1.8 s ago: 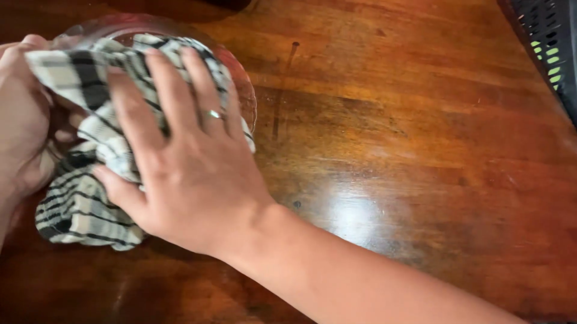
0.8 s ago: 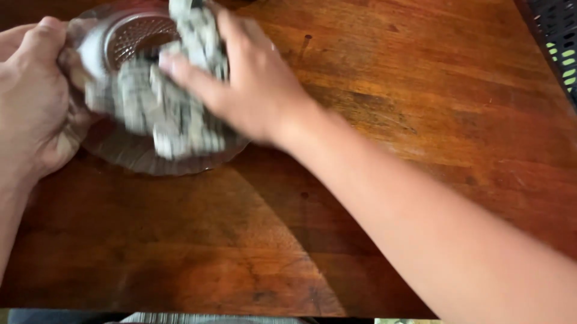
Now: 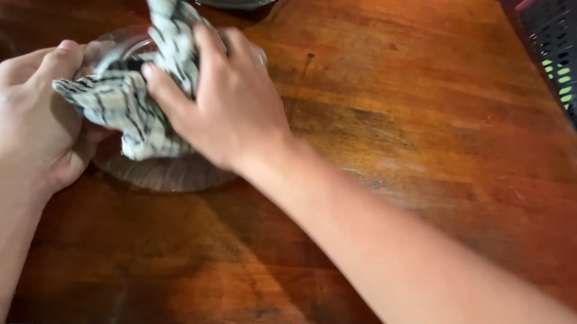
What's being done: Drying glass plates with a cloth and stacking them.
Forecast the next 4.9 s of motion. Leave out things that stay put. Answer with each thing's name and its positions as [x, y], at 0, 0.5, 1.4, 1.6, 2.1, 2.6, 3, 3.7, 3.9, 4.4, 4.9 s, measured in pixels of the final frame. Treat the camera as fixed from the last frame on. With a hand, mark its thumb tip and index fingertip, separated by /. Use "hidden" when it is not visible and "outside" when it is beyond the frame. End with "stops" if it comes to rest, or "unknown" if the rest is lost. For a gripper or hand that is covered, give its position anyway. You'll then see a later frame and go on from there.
clear fluted glass plate: [176, 106] [177, 99] [223, 83] [229, 112] [224, 118] [217, 121] [204, 140] [209, 143] [211, 140] [205, 141] [202, 146]
black and white checked cloth: [149, 95] [130, 122] [321, 83] [308, 113] [310, 112] [177, 53] [238, 116] [195, 144] [228, 86] [178, 161] [156, 105]
left hand: [71, 37]/[103, 66] [116, 97]/[110, 68] [147, 82]/[172, 34] [189, 166]/[211, 135] [197, 230]/[208, 167] [132, 75]/[149, 95] [130, 85]/[156, 100] [123, 87]/[152, 99] [126, 89]/[149, 114] [120, 92]/[146, 100] [109, 103]/[121, 129]
right hand: [138, 77]/[183, 28] [107, 137]/[99, 55] [373, 10]/[274, 35] [299, 79]/[278, 103] [297, 112]/[304, 83] [144, 87]/[194, 23] [241, 172]/[230, 158] [213, 171]/[212, 189] [254, 117]/[242, 105] [178, 164]/[185, 172] [156, 131]/[142, 79]

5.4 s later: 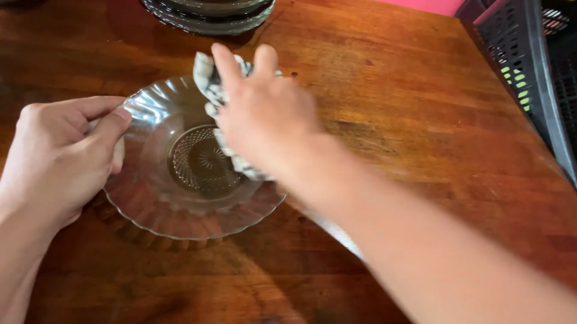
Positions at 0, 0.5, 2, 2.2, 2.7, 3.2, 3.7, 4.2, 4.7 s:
black and white checked cloth: [227, 112] [207, 180] [174, 175] [227, 123] [127, 189] [167, 88] [246, 161] [144, 193] [156, 94]
left hand: [123, 112]/[142, 120] [116, 106]/[134, 112] [115, 114]/[139, 124] [115, 112]/[135, 129] [116, 114]/[133, 120] [110, 111]/[132, 125] [117, 112]/[135, 117] [114, 119]/[131, 110] [108, 112]/[129, 119]
right hand: [224, 112]/[217, 64] [203, 187]/[199, 185] [169, 184]/[170, 160] [235, 150]/[240, 129] [124, 189]/[133, 171] [193, 116]/[182, 93] [240, 174]/[238, 174] [124, 174]/[164, 209] [200, 111]/[177, 96]

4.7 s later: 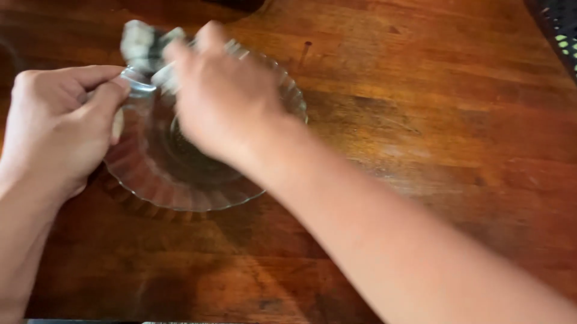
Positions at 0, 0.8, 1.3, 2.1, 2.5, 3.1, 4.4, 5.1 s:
clear fluted glass plate: [206, 126] [202, 131] [170, 80] outside outside outside stops
black and white checked cloth: [167, 63] [341, 141] [307, 157] outside outside [259, 59] [234, 85] [230, 102]
left hand: [119, 82]/[140, 90] [112, 82]/[133, 89] [21, 8]/[86, 37] [109, 73]/[133, 77] [107, 75]/[131, 81] [121, 89]/[141, 88] unknown
right hand: [211, 82]/[188, 66] [361, 105]/[342, 103] [274, 97]/[276, 115] outside outside outside/[253, 11] [163, 114]/[153, 68] [157, 136]/[144, 95]

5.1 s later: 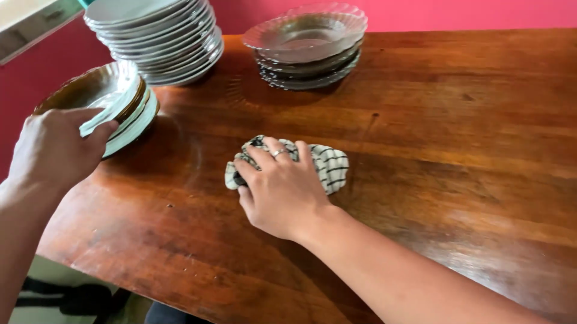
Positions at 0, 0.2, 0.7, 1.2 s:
black and white checked cloth: [288, 165] [288, 165] [288, 165] [328, 147]
clear fluted glass plate: [88, 97] [84, 99] [88, 100] [154, 126]
left hand: [109, 124]/[103, 113] [108, 124]/[97, 111] [112, 119]/[106, 106] [183, 167]/[194, 144]
right hand: [239, 190]/[236, 165] [240, 191]/[236, 165] [241, 192]/[235, 166] [294, 148]/[299, 117]

